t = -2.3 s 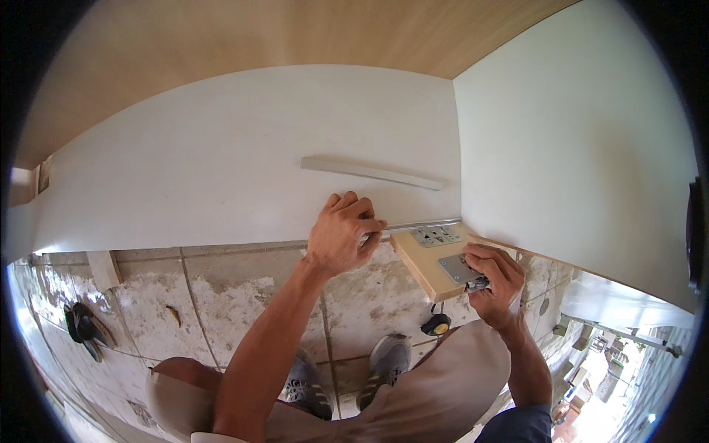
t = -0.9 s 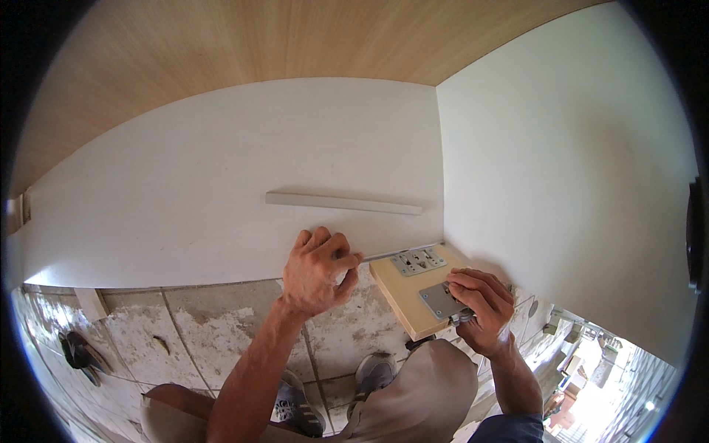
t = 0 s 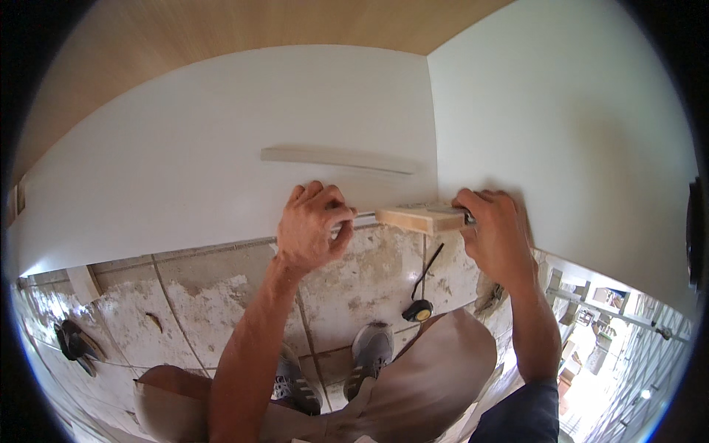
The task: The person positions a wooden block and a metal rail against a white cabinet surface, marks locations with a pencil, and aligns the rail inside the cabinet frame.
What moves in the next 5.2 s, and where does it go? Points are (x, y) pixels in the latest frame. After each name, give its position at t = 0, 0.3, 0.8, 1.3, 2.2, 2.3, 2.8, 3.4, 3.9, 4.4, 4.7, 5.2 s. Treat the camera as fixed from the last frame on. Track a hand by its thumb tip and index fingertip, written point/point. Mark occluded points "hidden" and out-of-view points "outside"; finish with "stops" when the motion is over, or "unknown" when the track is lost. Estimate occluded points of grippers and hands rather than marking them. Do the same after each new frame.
wooden block with metal roller plates: (423, 219) (418, 213) (416, 204) (418, 209) (416, 210) (416, 210) (409, 197) (414, 199) (419, 198) (424, 211) stops
narrow metal guide rail: (368, 215) (365, 213) (364, 206) (359, 203) (356, 203) (356, 204) (306, 214) (306, 214) (306, 214) (356, 205) stops
left hand: (342, 223)/(351, 215) (340, 217)/(348, 207) (355, 202)/(358, 196) (355, 200)/(356, 194) (354, 203)/(357, 192) (358, 206)/(360, 191) (387, 208)/(381, 186) (383, 204)/(383, 186) (380, 202)/(377, 181) (356, 204)/(356, 189) (351, 205)/(351, 192) (347, 204)/(347, 192)
right hand: (472, 228)/(461, 205) (463, 219)/(458, 200) (462, 203)/(446, 183) (457, 206)/(456, 194) (452, 207)/(457, 196) (453, 207)/(457, 196) (458, 205)/(456, 197) (469, 206)/(473, 192) (476, 207)/(481, 203) (474, 199)/(479, 196) (479, 203)/(485, 200) (477, 205)/(481, 203)

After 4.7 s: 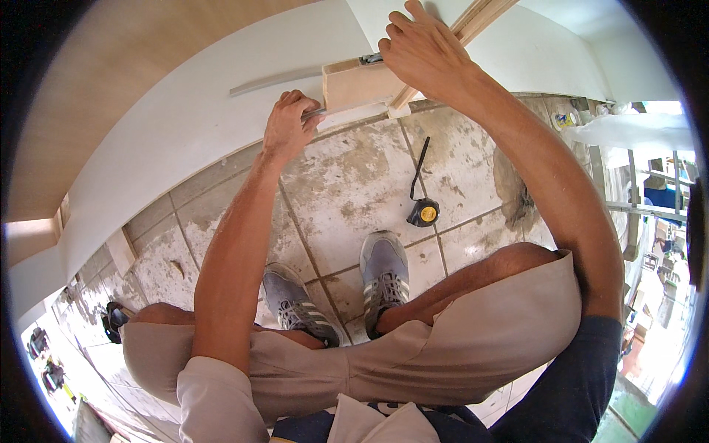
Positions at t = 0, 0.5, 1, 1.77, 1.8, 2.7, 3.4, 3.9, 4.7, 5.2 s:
left hand: (319, 118)/(315, 107) (315, 118)/(313, 108) (316, 117)/(314, 107) (362, 82)/(366, 56) (358, 80)/(362, 56) (308, 113)/(312, 80) (315, 122)/(313, 113) (318, 117)/(318, 109) (352, 117)/(347, 92) (286, 81)/(272, 72)
right hand: (405, 57)/(412, 56) (402, 60)/(409, 58) (408, 59)/(414, 56) (402, 55)/(410, 53) (400, 55)/(410, 52) (408, 56)/(406, 56) (416, 51)/(415, 54) (420, 50)/(416, 55) (417, 48)/(417, 58) (418, 61)/(422, 64)

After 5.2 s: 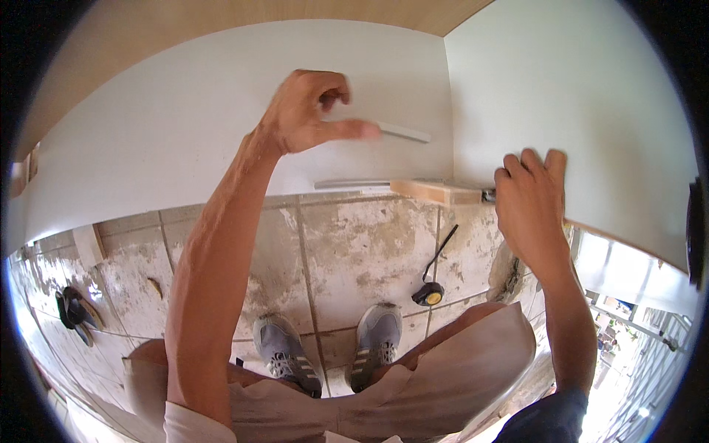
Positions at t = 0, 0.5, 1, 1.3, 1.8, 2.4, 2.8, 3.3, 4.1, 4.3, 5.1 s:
wooden block with metal roller plates: (441, 193) (449, 207) (447, 209) (442, 198) (439, 184) (434, 175) (431, 172) (433, 168) (433, 167) (430, 169) (422, 168)
left hand: (359, 129)/(341, 103) (304, 88)/(289, 80) (302, 91)/(286, 74) (303, 87)/(280, 57) (415, 192)/(429, 163) (420, 185)/(420, 163) (417, 179)/(415, 162) (421, 181)/(416, 161) (419, 176)/(414, 152) (415, 175)/(413, 153) (410, 174)/(410, 148)
right hand: (507, 188)/(507, 189) (510, 201)/(513, 203) (506, 211)/(508, 202) (500, 200)/(501, 196) (490, 175)/(487, 183) (499, 171)/(496, 178) (496, 167)/(492, 165) (496, 165)/(493, 160) (499, 168)/(498, 170) (498, 176)/(496, 182) (491, 185)/(491, 169)

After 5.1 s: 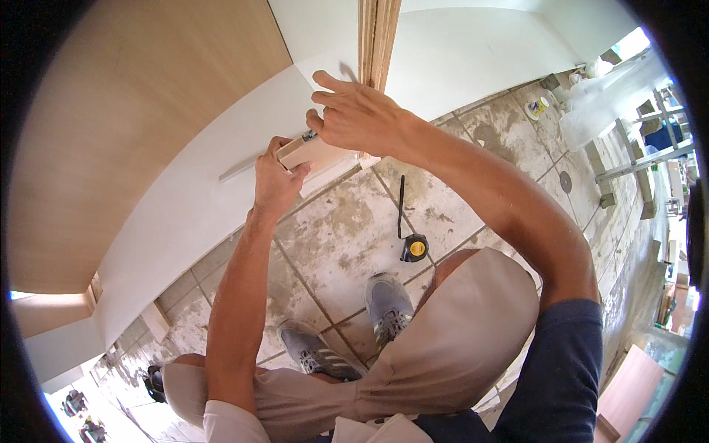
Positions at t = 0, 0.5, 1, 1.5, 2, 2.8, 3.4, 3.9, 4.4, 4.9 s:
wooden block with metal roller plates: (315, 154) (315, 155) (324, 148) (324, 147) (326, 146) (327, 146) (316, 151) (323, 146) (313, 145) (309, 146)
right hand: (353, 126)/(336, 117) (339, 120)/(322, 111) (363, 151)/(366, 159) (361, 150)/(369, 160) (365, 150)/(375, 160) (365, 149)/(377, 157) unknown

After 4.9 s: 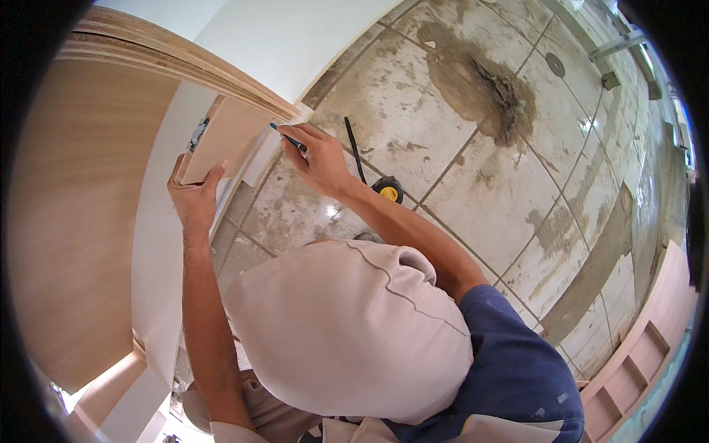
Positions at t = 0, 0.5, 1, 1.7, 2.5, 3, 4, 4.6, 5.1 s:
wooden block with metal roller plates: (225, 140) (225, 139) (225, 140) (225, 138) (228, 138) (229, 137) (160, 149) (149, 166) (154, 160)
left hand: (222, 161)/(210, 154) (220, 160)/(207, 152) (219, 162)/(207, 153) (221, 161)/(209, 150) (223, 161)/(211, 153) (226, 161)/(213, 154) (159, 174)/(144, 159) (151, 186)/(135, 170) (157, 184)/(143, 166)
right hand: (286, 145)/(281, 132) (278, 159)/(271, 145) (284, 155)/(274, 139) (272, 180)/(262, 164) (265, 198)/(253, 181) (270, 186)/(259, 171) (359, 150)/(347, 154) (331, 113)/(327, 113) (312, 127)/(312, 121)

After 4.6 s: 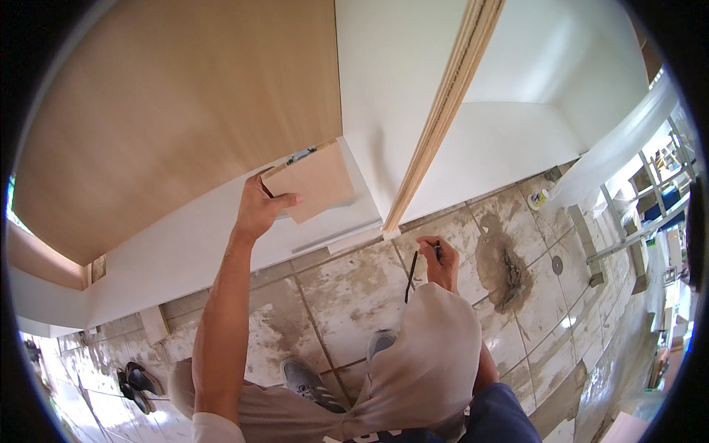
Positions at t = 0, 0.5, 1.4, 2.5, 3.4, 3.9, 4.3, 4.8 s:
wooden block with metal roller plates: (311, 184) (320, 185) (345, 148) (342, 170) (361, 225) (448, 242) (463, 242) (452, 239)
narrow metal guide rail: (338, 235) (338, 235) (338, 235) (335, 235) (311, 243) (345, 241) (389, 239) (348, 230)
left hand: (302, 197)/(296, 174) (310, 201)/(306, 179) (330, 180)/(325, 156) (310, 247)/(311, 244) (302, 249)/(305, 241) (316, 254)/(319, 246) (358, 253)/(363, 244) (319, 242)/(322, 234)
right hand: (423, 245)/(419, 243) (413, 246)/(411, 243) (378, 168)/(390, 148) (373, 167)/(381, 142) (393, 223)/(398, 198) (475, 248)/(479, 229) (487, 247)/(492, 230) (476, 247)/(482, 230)

